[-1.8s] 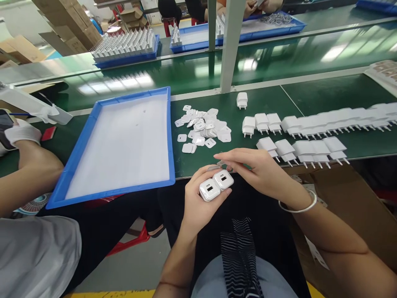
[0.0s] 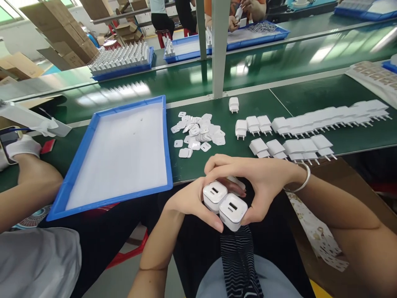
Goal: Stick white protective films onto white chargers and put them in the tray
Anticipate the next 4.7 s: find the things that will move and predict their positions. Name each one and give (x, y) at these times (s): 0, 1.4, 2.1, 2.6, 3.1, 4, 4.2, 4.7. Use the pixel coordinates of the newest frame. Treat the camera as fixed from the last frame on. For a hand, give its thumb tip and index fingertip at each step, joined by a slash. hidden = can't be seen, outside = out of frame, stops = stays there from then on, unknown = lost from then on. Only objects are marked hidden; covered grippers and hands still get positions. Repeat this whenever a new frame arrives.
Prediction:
pair of white chargers: (224, 204) (218, 190) (227, 193) (227, 194) (227, 194) (224, 192) (232, 197) (226, 193)
white protective film: hidden (232, 172) (234, 184) (233, 185) (234, 186) (232, 186) (240, 192) (234, 188)
left hand: (228, 238)/(246, 195) (229, 190)/(226, 176) (234, 193)/(232, 175) (234, 192)/(232, 176) (233, 194)/(233, 177) (239, 194)/(234, 179) (245, 200)/(242, 183) (242, 197)/(236, 179)
right hand: (240, 222)/(208, 195) (236, 176)/(232, 169) (238, 192)/(236, 176) (235, 193)/(234, 176) (236, 194)/(245, 175) (232, 189)/(241, 175) (228, 179)/(231, 175) (238, 168)/(235, 169)

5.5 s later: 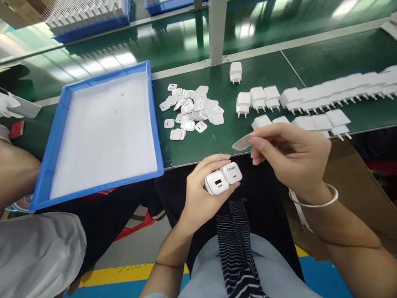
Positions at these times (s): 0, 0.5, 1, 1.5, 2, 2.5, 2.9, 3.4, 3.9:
white protective film: (232, 172) (235, 175) (235, 170) (229, 170) (236, 165) (235, 166) (237, 167) (233, 169) (231, 174)
white protective film: hidden hidden (234, 155) (248, 157) (232, 182) (227, 182) (228, 184) (221, 182) (214, 183)
left hand: (240, 183)/(236, 165) (247, 190)/(239, 166) (235, 176)/(236, 161) (228, 175)/(231, 164) (241, 177)/(240, 161) (239, 176)/(239, 163) (238, 177)/(240, 164) (241, 180)/(237, 163) (246, 187)/(236, 164)
right hand: (250, 140)/(243, 145) (234, 154)/(225, 159) (236, 146)/(237, 160) (246, 159)/(259, 171) (238, 179)/(246, 193) (230, 188)/(241, 193) (228, 188)/(244, 194) (223, 185)/(259, 187) (232, 180)/(259, 196)

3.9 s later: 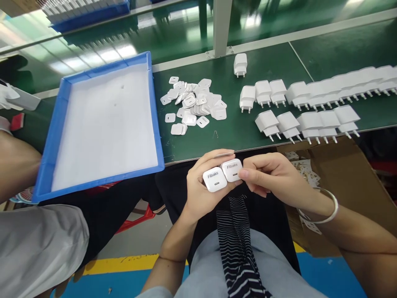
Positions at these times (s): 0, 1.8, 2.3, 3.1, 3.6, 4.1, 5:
pair of white chargers: (223, 175) hidden (113, 147) stops
pair of white chargers: (277, 124) (277, 124) (275, 119) (256, 141) (250, 156) (245, 177) (242, 180)
right hand: (234, 176)/(261, 192) (244, 162)/(248, 168) (263, 124)/(285, 109) (244, 154)/(276, 135) (243, 168)/(273, 154) (260, 187)/(225, 149) (261, 172)/(257, 161)

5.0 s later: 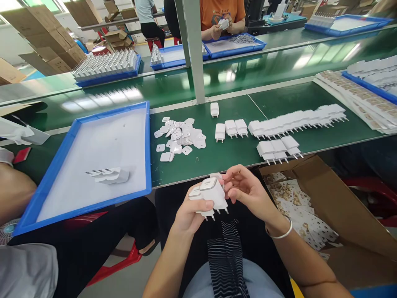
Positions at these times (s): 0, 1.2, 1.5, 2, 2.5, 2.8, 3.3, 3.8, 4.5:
pair of white chargers: (210, 196) (214, 194) (213, 195) (215, 197) (215, 197) (217, 197) (218, 197) (216, 196) (226, 201)
white protective film: hidden (237, 184) (235, 192) (225, 192) (226, 192) (226, 192) (227, 192) (224, 191) hidden
white protective film: hidden (211, 177) (214, 177) (215, 179) (215, 179) (216, 179) (217, 180) (217, 180) (227, 191)
left hand: (216, 206)/(222, 183) (221, 194)/(221, 177) (223, 197)/(222, 179) (224, 198)/(225, 180) (224, 197)/(226, 180) (224, 198)/(226, 180) (224, 199)/(227, 181) (230, 200)/(228, 181) (223, 202)/(233, 190)
right hand: (227, 190)/(226, 182) (241, 182)/(244, 181) (238, 186)/(243, 194) (230, 191)/(238, 196) (230, 189)/(238, 194) (230, 190)/(246, 190) (229, 194)/(246, 191) (230, 190)/(236, 186) (225, 191)/(230, 188)

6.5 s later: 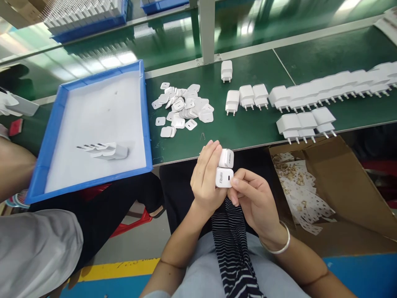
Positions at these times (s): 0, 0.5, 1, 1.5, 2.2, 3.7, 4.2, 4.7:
pair of white chargers: (225, 168) (226, 170) (225, 169) (226, 169) (227, 170) (222, 170) (224, 173) (227, 177)
white protective film: (227, 158) (229, 160) (229, 159) (229, 159) (230, 160) (231, 162) (233, 165) (231, 170)
white protective film: (225, 178) (226, 179) (225, 179) (225, 178) (226, 180) (215, 176) (216, 178) (219, 189)
left hand: (230, 169)/(224, 149) (230, 169)/(225, 150) (230, 169)/(223, 149) (229, 168)/(225, 149) (229, 169)/(226, 150) (234, 168)/(228, 150) (238, 171)/(232, 151) (226, 178)/(231, 162)
right hand: (230, 178)/(236, 193) (232, 179)/(239, 195) (233, 180)/(236, 196) (232, 179)/(236, 196) (229, 180)/(237, 198) (228, 178)/(237, 203) (245, 173)/(250, 201) (217, 182)/(231, 202)

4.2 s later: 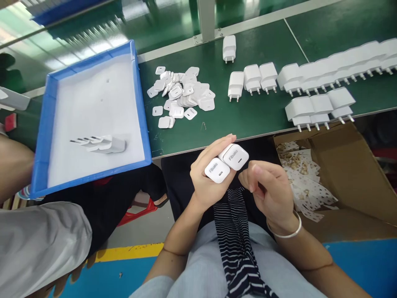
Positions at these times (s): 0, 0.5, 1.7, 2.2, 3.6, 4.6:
pair of white chargers: (226, 164) (229, 169) (107, 115) (102, 120) stops
pair of white chargers: (309, 109) (309, 109) (309, 109) (297, 109) (167, 180) (205, 174)
white protective film: (217, 171) (221, 182) hidden hidden hidden hidden
small stack of white films: hidden hidden hidden hidden (204, 104) (206, 145)
left hand: (241, 162)/(235, 141) (228, 170)/(234, 153) (149, 60)/(124, 82) (221, 154)/(218, 140) (186, 182)/(180, 164) (225, 190)/(223, 161)
right hand: (250, 165)/(253, 193) (218, 174)/(233, 194) (305, 123)/(342, 106) (279, 115)/(308, 102) (210, 105)/(200, 102) (207, 142)/(215, 156)

